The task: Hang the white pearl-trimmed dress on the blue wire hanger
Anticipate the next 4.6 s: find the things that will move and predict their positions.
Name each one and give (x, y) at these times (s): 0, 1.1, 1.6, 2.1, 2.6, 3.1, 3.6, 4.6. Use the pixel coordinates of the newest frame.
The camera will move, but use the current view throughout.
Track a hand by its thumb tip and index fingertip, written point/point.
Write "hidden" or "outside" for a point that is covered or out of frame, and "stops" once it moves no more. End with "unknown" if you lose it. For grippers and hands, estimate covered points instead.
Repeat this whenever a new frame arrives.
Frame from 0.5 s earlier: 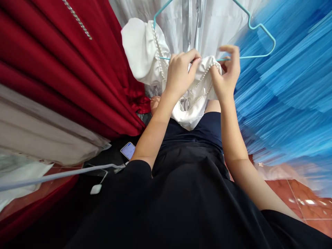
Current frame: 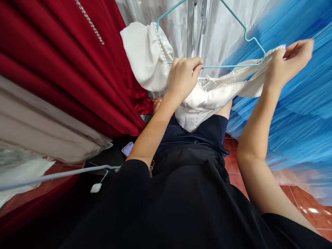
white pearl-trimmed dress: (198, 102) (195, 105) (195, 108) (194, 110) (195, 108) (190, 106) (188, 105) (196, 105)
blue wire hanger: (202, 58) (202, 59) (203, 60) (203, 59) (205, 60) (202, 60) (197, 59) (183, 57)
left hand: (201, 65)/(204, 70) (201, 64)/(202, 71) (201, 66)/(204, 73) (200, 66)/(207, 71) (197, 66)/(208, 66) (155, 47)/(155, 27) (143, 45)/(143, 44) (179, 60)/(183, 58)
right hand: (279, 53)/(286, 51) (266, 55)/(273, 51) (253, 29)/(256, 23) (202, 69)/(204, 90) (210, 62)/(213, 62) (216, 59)/(216, 63) (217, 52)/(214, 63) (243, 45)/(251, 37)

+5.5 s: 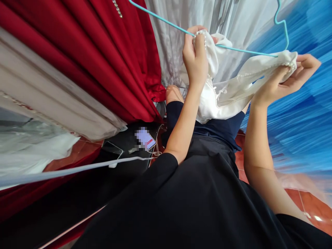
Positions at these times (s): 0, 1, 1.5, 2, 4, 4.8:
white pearl-trimmed dress: (218, 102) (201, 101) (204, 101) (204, 104) (219, 90) (217, 90)
blue wire hanger: (213, 38) (232, 35) (232, 36) (246, 39) (231, 41) (225, 40)
right hand: (295, 62)/(287, 63) (252, 43)/(244, 52) (244, 48)/(240, 54) (248, 51)/(244, 55) (315, 10)/outside (289, 57)/(293, 46)

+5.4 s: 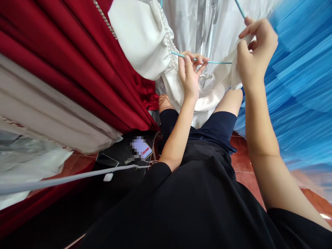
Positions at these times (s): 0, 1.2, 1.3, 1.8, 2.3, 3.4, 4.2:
white pearl-trimmed dress: (203, 102) (199, 98) (199, 98) (198, 101) (202, 98) (206, 96) (192, 106)
blue wire hanger: (202, 54) (208, 50) (209, 49) (206, 49) (203, 48) (199, 47) (223, 45)
left hand: (187, 56)/(194, 59) (169, 35)/outside (159, 23)/(167, 6) (162, 53)/(157, 52) (177, 50)/(184, 46) (177, 52)/(184, 48) (128, 22)/(122, 29)
right hand: (245, 45)/(241, 40) (223, 50)/(226, 58) (225, 49)/(228, 56) (219, 48)/(222, 58) (219, 56)/(211, 71) (240, 78)/(243, 67) (225, 56)/(221, 58)

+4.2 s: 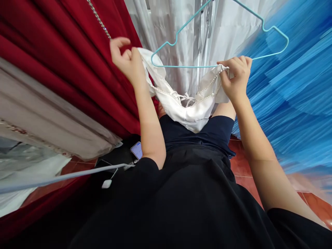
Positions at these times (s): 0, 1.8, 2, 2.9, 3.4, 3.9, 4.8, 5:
white pearl-trimmed dress: (191, 111) (199, 106) (201, 105) (193, 100) (203, 102) (202, 106) stops
blue wire hanger: (218, 57) (207, 60) (206, 59) (207, 61) (196, 57) (189, 60) (192, 59) (188, 58)
left hand: (133, 38)/(128, 44) (200, 68)/(204, 71) (203, 67)/(205, 70) (140, 46)/(136, 48) (186, 60)/(193, 57) (178, 58)/(180, 57) (170, 48)/(176, 58) (182, 51)/(180, 58)
right hand: (220, 66)/(216, 68) (244, 40)/(241, 27) (210, 63)/(209, 67) (210, 66)/(212, 69) (217, 57)/(215, 61) unknown

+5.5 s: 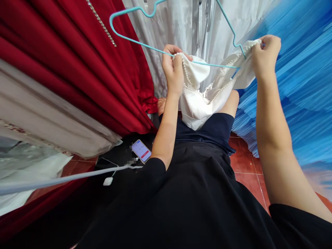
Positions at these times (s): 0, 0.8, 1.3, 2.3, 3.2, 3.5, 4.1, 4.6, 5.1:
white pearl-trimmed dress: (203, 100) (197, 98) (193, 101) (191, 104) (200, 99) (202, 96) (200, 96) (198, 101) (199, 103)
blue wire hanger: (183, 50) (190, 52) (203, 50) (211, 52) (209, 51) (208, 52) (207, 50) (207, 52) (205, 53)
left hand: (178, 45)/(179, 51) (180, 51)/(183, 56) (172, 57)/(171, 61) (166, 23)/(167, 21) (204, 62)/(211, 62) (202, 63)/(211, 62) (202, 62)/(208, 62) (203, 64)/(210, 64) (201, 66)/(206, 66)

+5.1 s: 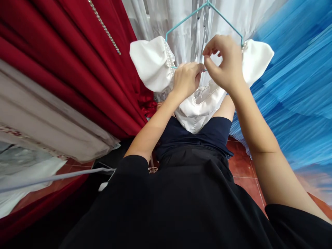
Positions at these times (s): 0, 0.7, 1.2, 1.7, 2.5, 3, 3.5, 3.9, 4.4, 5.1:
white pearl-trimmed dress: (198, 107) (195, 105) (188, 100) (203, 104) (202, 103) (201, 104) (204, 104) (205, 104) (196, 101) (188, 110)
blue wire hanger: (203, 61) (204, 61) (198, 60) (193, 60) (185, 59) (183, 60) (182, 60) (184, 61) (191, 60) (203, 59)
left hand: (200, 72)/(205, 73) (164, 46)/(171, 38) (126, 50)/(123, 43) (192, 66)/(195, 65) (184, 59)/(188, 63) (182, 64)/(188, 63) (184, 63)/(186, 64) (182, 63)/(186, 65) (180, 63)/(185, 65) (141, 54)/(137, 50)
right hand: (208, 60)/(206, 60) (201, 71)/(200, 74) (199, 68)/(200, 74) (198, 69)/(200, 75) (240, 57)/(235, 51) (236, 65)/(234, 55) (253, 58)/(257, 50) (260, 76)/(253, 73) (207, 74)/(199, 68) (211, 74)/(209, 73)

